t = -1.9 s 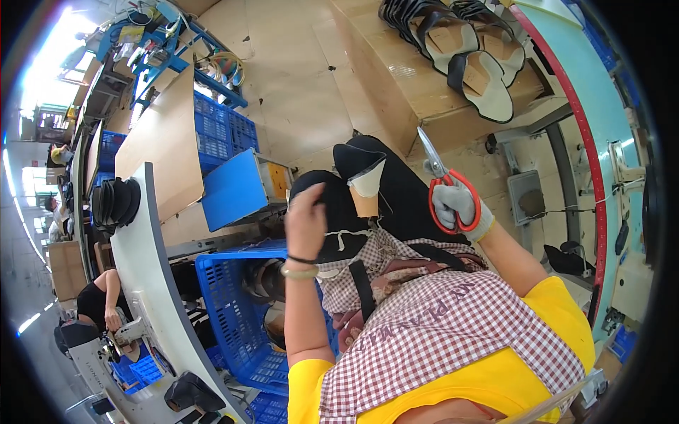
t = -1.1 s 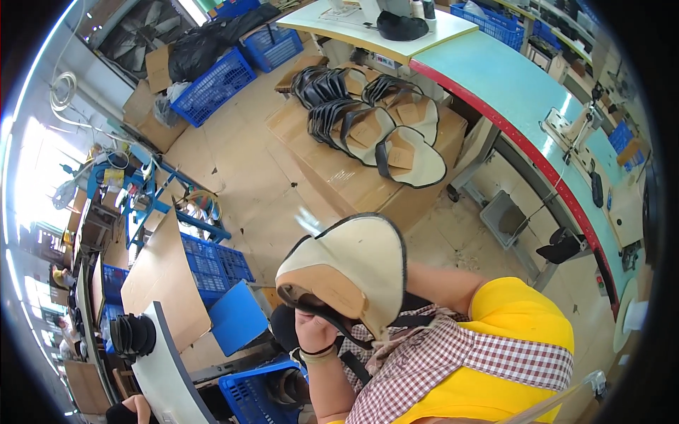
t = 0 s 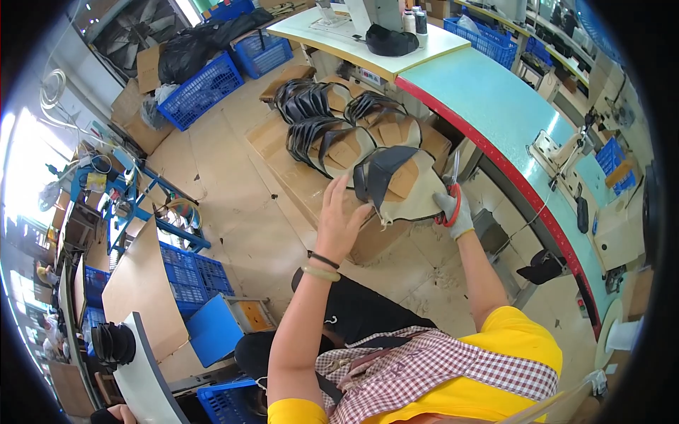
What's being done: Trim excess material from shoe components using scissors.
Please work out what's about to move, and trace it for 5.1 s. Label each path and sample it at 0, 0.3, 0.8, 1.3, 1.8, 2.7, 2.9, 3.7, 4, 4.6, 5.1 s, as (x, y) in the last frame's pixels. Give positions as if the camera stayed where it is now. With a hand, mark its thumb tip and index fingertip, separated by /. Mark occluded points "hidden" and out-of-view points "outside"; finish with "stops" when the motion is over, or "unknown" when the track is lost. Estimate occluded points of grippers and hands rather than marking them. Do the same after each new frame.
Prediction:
red-handled scissors: (453, 191) (430, 182) (420, 184) (369, 184) (379, 178) (374, 179) (401, 157) (376, 186) (290, 295) (273, 303) (304, 242)
black and cream shoe upper: (401, 184) (385, 176) (375, 183) (366, 186) (372, 180) (368, 180) (393, 157) (371, 197) (370, 189) stops
black and cream shoe upper: hidden hidden hidden hidden hidden hidden hidden (292, 392) (265, 410) (272, 353) (307, 299)
left hand: (363, 206)/(346, 177) (334, 250)/(326, 241) (364, 209)/(356, 199) (289, 226)/(292, 226) (334, 228)/(328, 230) (270, 282)/(267, 278) (250, 312)/(250, 313) (287, 396)/(282, 396) outside (243, 363)/(250, 348) (325, 336)/(315, 327)
right hand: (436, 196)/(440, 180) (414, 190)/(417, 178) (410, 187)/(427, 172) (372, 189)/(372, 177) (380, 181)/(379, 167) (374, 181)/(375, 171) (399, 165)/(397, 162) (360, 183)/(352, 164) (286, 304)/(267, 288) (272, 317)/(263, 299) (303, 256)/(301, 236)

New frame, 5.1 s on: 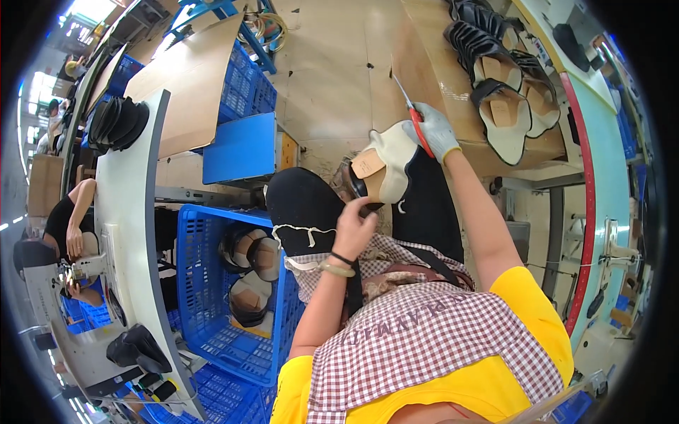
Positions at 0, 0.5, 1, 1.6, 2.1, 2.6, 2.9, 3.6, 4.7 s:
red-handled scissors: (414, 114) (425, 122) (439, 186) (425, 219) (419, 217) (410, 215) (405, 220) (406, 230) (425, 226)
black and cream shoe upper: (380, 167) (367, 170) (360, 167) (361, 166) (364, 169) (365, 167) (367, 168) (378, 172) (372, 182)
left hand: (372, 216)/(367, 201) (362, 197)/(352, 188) (399, 178)/(390, 165) (366, 197)/(369, 193) (363, 205)/(361, 203) (365, 208)/(362, 207) (358, 204)/(358, 206) (393, 227)/(390, 230) (373, 241)/(370, 238)
right hand: (405, 125)/(412, 108) (409, 126)/(416, 116) (436, 198)/(430, 171) (429, 226)/(411, 210) (422, 220)/(404, 215) (415, 208)/(396, 211) (413, 212)/(391, 214) (416, 221)/(401, 211) (429, 225)/(418, 213)

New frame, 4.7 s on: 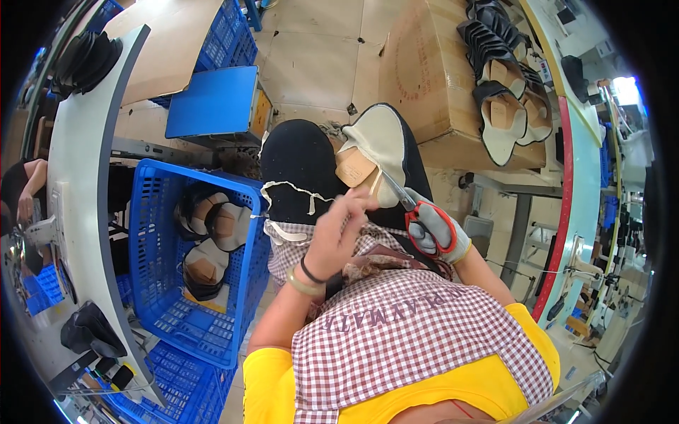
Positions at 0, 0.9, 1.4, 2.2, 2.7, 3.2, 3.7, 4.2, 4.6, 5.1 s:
red-handled scissors: (414, 210) (418, 195) (423, 173) (425, 174) (420, 206) (424, 208) (426, 207) (422, 205) stops
black and cream shoe upper: (372, 155) (376, 151) (379, 153) (381, 153) (386, 157) stops
left hand: (364, 219)/(362, 216) (380, 182)/(377, 181) (384, 184)/(379, 182) (383, 185)/(376, 182) (383, 182)/(382, 178) (378, 172)/(384, 170) (378, 175)/(384, 174) (377, 175)/(381, 174) (377, 175)/(381, 175) (383, 173)/(382, 177)
right hand: (422, 209)/(406, 195) (428, 189)/(407, 185) (429, 170)/(417, 159) (432, 170)/(417, 160) (427, 208)/(415, 191) (441, 203)/(419, 198) (441, 196)/(417, 195) (429, 200)/(415, 193) (430, 198)/(413, 193) (421, 202)/(411, 189)

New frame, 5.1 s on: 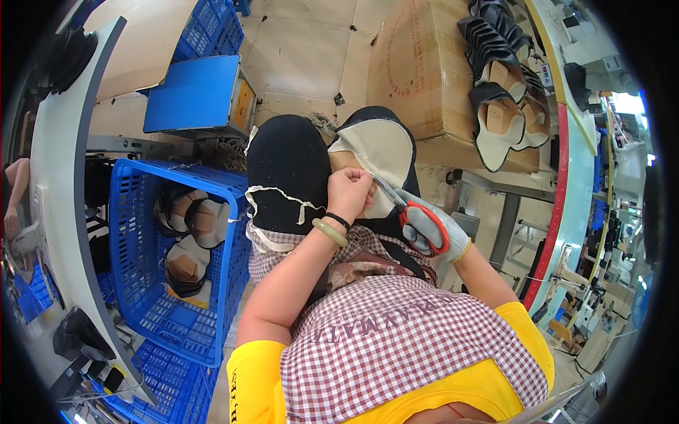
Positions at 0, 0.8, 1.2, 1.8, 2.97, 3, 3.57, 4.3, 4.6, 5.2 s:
red-handled scissors: (407, 209) (402, 196) (399, 194) (401, 186) (422, 201) (423, 200) (409, 208) (410, 198) (412, 191) (406, 174)
black and cream shoe upper: (373, 160) (373, 159) (373, 160) (374, 158) (380, 170) (380, 169) (383, 171) (385, 171) (385, 172) (381, 168)
left hand: (370, 174)/(369, 179) (372, 179)/(370, 183) (368, 162)/(367, 174) (366, 171)/(369, 182) (367, 175)/(368, 185) (368, 176)/(369, 187) (374, 179)/(376, 189) (379, 193)/(376, 197) (381, 198)/(380, 201) (388, 214)/(385, 213)
right hand: (410, 210)/(399, 194) (401, 198)/(390, 185) (397, 202)/(388, 186) (408, 178)/(392, 177) (432, 208)/(415, 185) (433, 207)/(415, 185) (422, 208)/(401, 198) (417, 199)/(400, 184) (422, 192)/(404, 179) (417, 164)/(411, 180)

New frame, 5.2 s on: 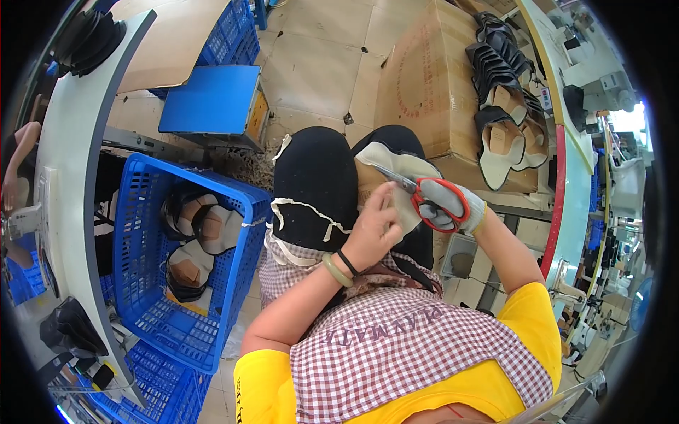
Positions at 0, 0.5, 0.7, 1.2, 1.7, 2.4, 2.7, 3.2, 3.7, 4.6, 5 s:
red-handled scissors: (417, 191) (414, 181) (411, 180) (423, 194) (439, 199) (424, 134) (426, 135) (424, 134) (433, 147) (456, 209) (400, 216)
black and cream shoe upper: (394, 184) (390, 186) (390, 186) (383, 191) (384, 191) (383, 161) (388, 163) (386, 162) (385, 164) (384, 196) (381, 192)
left hand: (399, 228)/(396, 227) (399, 251)/(394, 251) (391, 234)/(385, 237) (382, 211)/(373, 211) (379, 203)/(372, 203) (390, 172)/(381, 173) (386, 173)/(380, 175) (387, 178)/(379, 178) (354, 158)/(348, 157) (377, 171)/(364, 177) (363, 159)/(361, 167)
right hand: (428, 182)/(421, 197) (422, 169)/(417, 186) (414, 175)/(417, 192) (428, 198)/(419, 209) (427, 215)/(425, 185) (412, 140)/(420, 120) (414, 142)/(424, 121) (411, 144)/(420, 123) (418, 153)/(427, 134) (442, 217)/(463, 190) (401, 231)/(391, 199)

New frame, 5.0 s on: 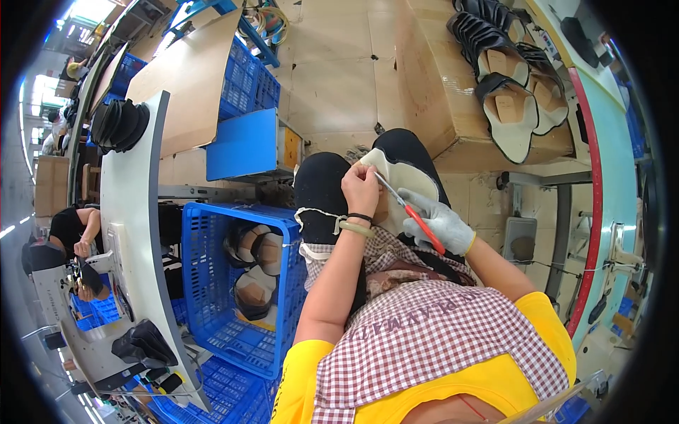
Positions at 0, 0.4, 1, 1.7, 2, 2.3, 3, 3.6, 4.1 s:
red-handled scissors: (408, 211) (412, 199) (405, 195) (397, 195) (394, 193) (396, 193) (384, 199) (423, 224) (433, 211)
black and cream shoe upper: (398, 192) (395, 189) (393, 188) (392, 186) (391, 186) (391, 184) (361, 164) (391, 182) (401, 192)
left hand: (373, 166)/(374, 174) (369, 166)/(373, 174) (371, 170)/(373, 174) (370, 171)/(373, 175) (359, 167)/(354, 170) (364, 173)/(368, 177) (366, 199)/(367, 202) (400, 236)/(396, 237) (343, 223)/(345, 226)
right hand: (408, 225)/(400, 197) (417, 195)/(405, 188) (406, 194)/(400, 193) (398, 190)/(389, 193) (394, 187)/(386, 191) (399, 187)/(390, 194) (403, 194)/(375, 193) (437, 216)/(411, 220) (451, 196)/(433, 216)

